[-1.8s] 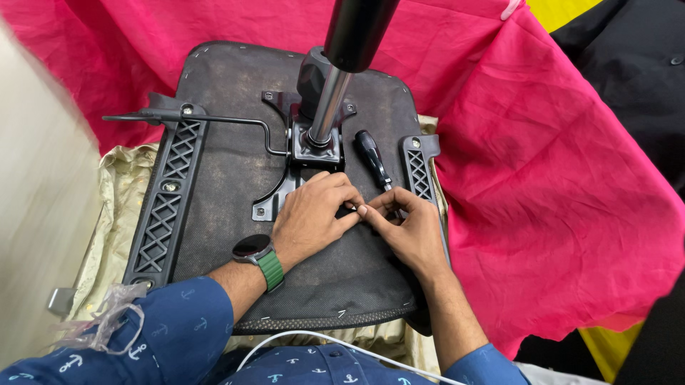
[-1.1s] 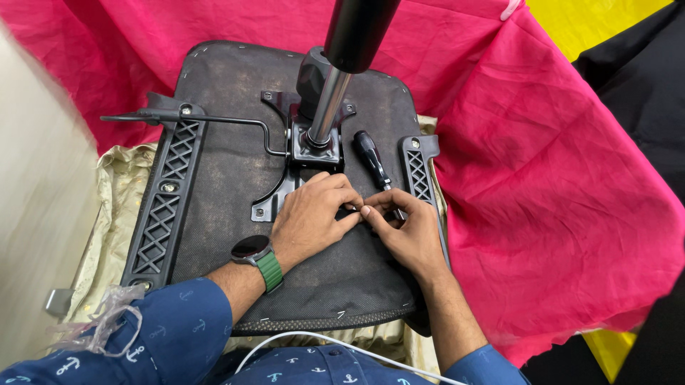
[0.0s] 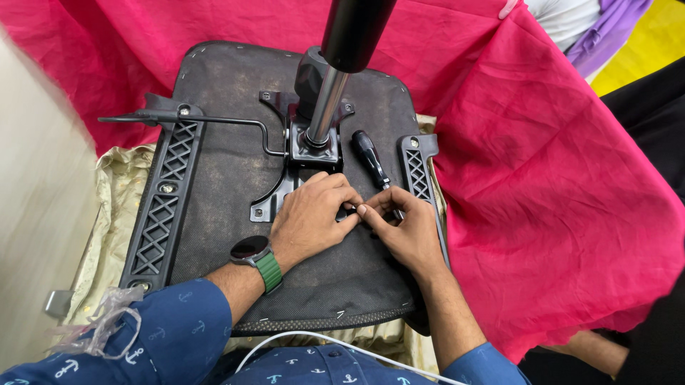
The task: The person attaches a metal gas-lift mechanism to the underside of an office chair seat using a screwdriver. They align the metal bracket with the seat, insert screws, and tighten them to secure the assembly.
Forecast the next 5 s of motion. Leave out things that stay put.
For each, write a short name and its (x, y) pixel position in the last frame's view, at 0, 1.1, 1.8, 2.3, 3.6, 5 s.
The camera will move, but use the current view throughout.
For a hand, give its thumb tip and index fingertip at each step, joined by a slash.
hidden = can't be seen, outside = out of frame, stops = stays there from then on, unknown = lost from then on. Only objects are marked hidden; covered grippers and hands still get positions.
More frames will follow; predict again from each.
black-handled screwdriver: (378, 172) (378, 172) (377, 174) (376, 177) (403, 166) (418, 159)
right hand: (362, 208)/(368, 208) (361, 207)/(370, 208) (378, 195)/(384, 171) (377, 197)/(384, 168) (405, 173)/(394, 163) (390, 175)/(401, 155)

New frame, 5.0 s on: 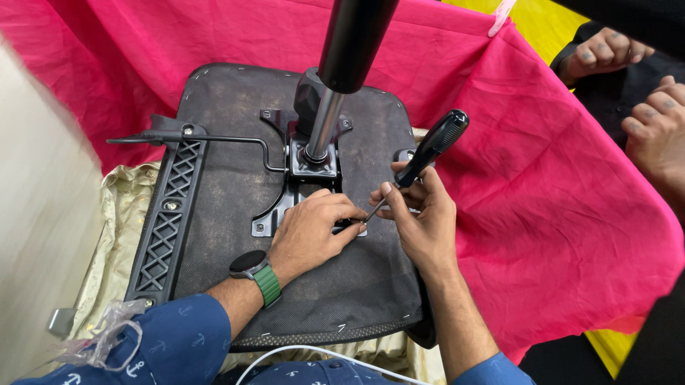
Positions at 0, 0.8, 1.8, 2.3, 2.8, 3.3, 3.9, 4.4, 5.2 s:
black-handled screwdriver: (413, 169) (402, 169) (398, 175) (393, 172) (392, 175) (410, 177) (379, 168) (384, 171) (378, 174)
right hand: (387, 186)/(397, 165) (377, 188)/(390, 171) (371, 195)/(383, 164) (371, 196)/(375, 179) (365, 197)/(380, 196) (364, 196)/(380, 194) (364, 201)/(370, 192) (363, 202)/(372, 194) (362, 202)/(371, 202)

